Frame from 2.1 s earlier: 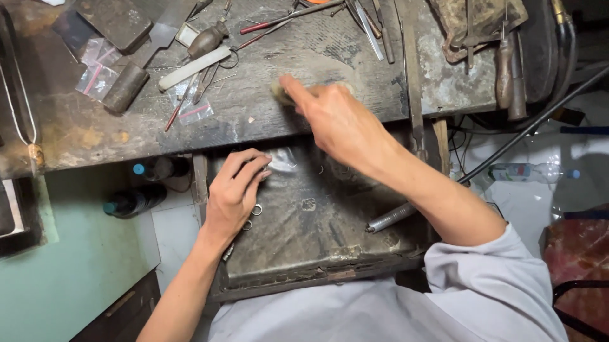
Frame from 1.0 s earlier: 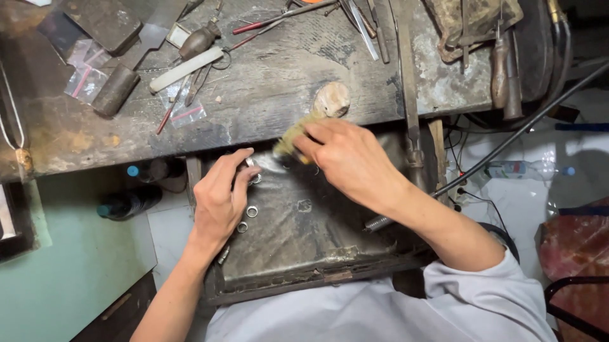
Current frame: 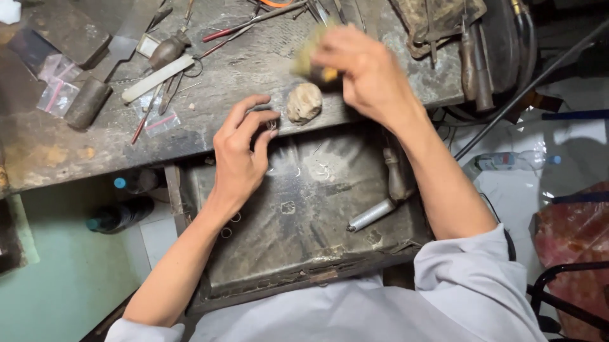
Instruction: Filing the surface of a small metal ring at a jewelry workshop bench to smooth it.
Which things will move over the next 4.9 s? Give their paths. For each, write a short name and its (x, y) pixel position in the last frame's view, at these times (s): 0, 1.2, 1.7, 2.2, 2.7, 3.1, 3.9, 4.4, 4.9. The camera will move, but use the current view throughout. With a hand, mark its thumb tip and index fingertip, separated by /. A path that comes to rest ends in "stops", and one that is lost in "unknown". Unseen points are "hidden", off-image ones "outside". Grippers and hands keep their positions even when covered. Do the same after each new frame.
small silver ring: (272, 124) (242, 119) (231, 116) (238, 127) (254, 127) (269, 132) (272, 138) stops
yellow-handled bristle brush: (319, 59) hidden hidden (267, 139) (321, 161) (302, 184) (318, 161) (298, 228) (298, 228)
left hand: (275, 125)/(277, 116) (243, 122)/(243, 110) (230, 118)/(231, 107) (249, 121)/(236, 124) (252, 128)/(255, 130) (273, 135)/(271, 137) (293, 155)/(289, 134) (278, 143)/(273, 135) (275, 142)/(272, 134)
right hand: (345, 63)/(308, 61) (308, 66)/(289, 27) (299, 119)/(250, 91) (302, 141)/(270, 131) (343, 176)/(325, 159) (312, 201)/(311, 198) (328, 172)/(339, 149) (334, 165)/(326, 161) (323, 158)/(314, 151)

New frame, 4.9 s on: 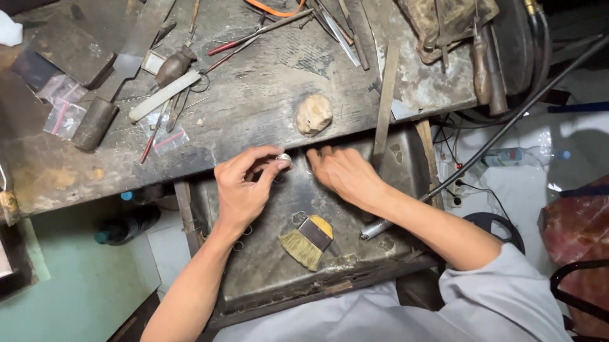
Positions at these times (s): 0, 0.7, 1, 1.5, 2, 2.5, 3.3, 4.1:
small silver ring: (284, 159) (274, 150) (274, 148) (275, 147) (277, 152) (291, 148) (307, 114) (308, 115)
red-handled needle file: (260, 32) (260, 32) (260, 32) (250, 33) (308, 87) (375, 148) (329, 154) (313, 125)
left hand: (284, 159)/(281, 151) (273, 149)/(274, 140) (276, 150)/(274, 139) (277, 154)/(275, 138) (275, 155)/(280, 150) (299, 154)/(292, 149) (311, 118)/(306, 119) (310, 117)/(306, 123)
right hand: (331, 169)/(321, 162) (310, 117)/(307, 119) (303, 123)/(295, 110) (265, 43)/(246, 38) (310, 47)/(310, 55) (380, 155)/(381, 159) (336, 175)/(333, 148) (317, 149)/(312, 126)

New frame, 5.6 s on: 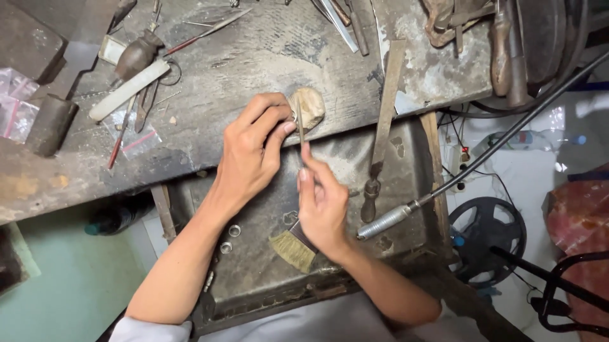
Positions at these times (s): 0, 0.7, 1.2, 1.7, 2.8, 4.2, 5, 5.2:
red-handled needle file: (304, 152) (305, 146) (303, 137) (304, 146) (305, 135) (307, 153) (301, 145) (299, 152)
right hand: (308, 172)/(300, 151) (310, 166)/(302, 146) (310, 151)/(298, 132) (305, 162)/(296, 144) (307, 148)/(297, 131) (312, 171)/(304, 154) (300, 173)/(292, 151) (298, 181)/(293, 157)

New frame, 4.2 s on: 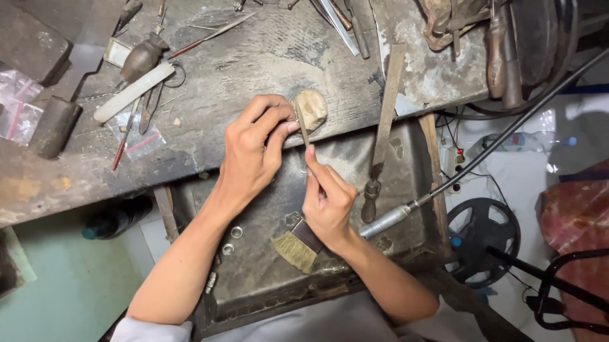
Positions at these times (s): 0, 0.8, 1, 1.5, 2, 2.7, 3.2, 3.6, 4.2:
red-handled needle file: (309, 153) (303, 145) (302, 152) (303, 142) (303, 122) (302, 119) (302, 155) stops
right hand: (314, 171)/(307, 154) (303, 173)/(295, 151) (301, 181)/(295, 157) (303, 167)/(300, 146) (307, 146)/(302, 125) (305, 144)/(301, 121) (302, 176)/(301, 155) (305, 165)/(298, 147) (306, 171)/(300, 153)

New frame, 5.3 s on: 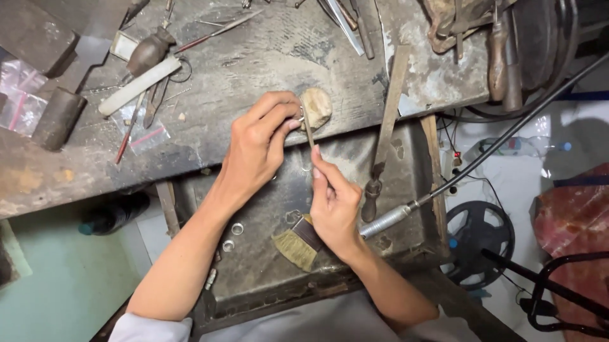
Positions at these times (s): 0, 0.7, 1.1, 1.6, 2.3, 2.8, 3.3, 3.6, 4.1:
red-handled needle file: (315, 157) (313, 156) (315, 143) (311, 150) (312, 154) (315, 134) (315, 145) (316, 147) (317, 139)
right hand: (320, 172)/(308, 155) (317, 175)/(308, 159) (318, 163)/(309, 146) (314, 170)/(305, 156) (313, 172)/(307, 156) (318, 154)/(309, 136) (318, 165)/(309, 148) (320, 168)/(311, 152) (322, 157)/(309, 138)

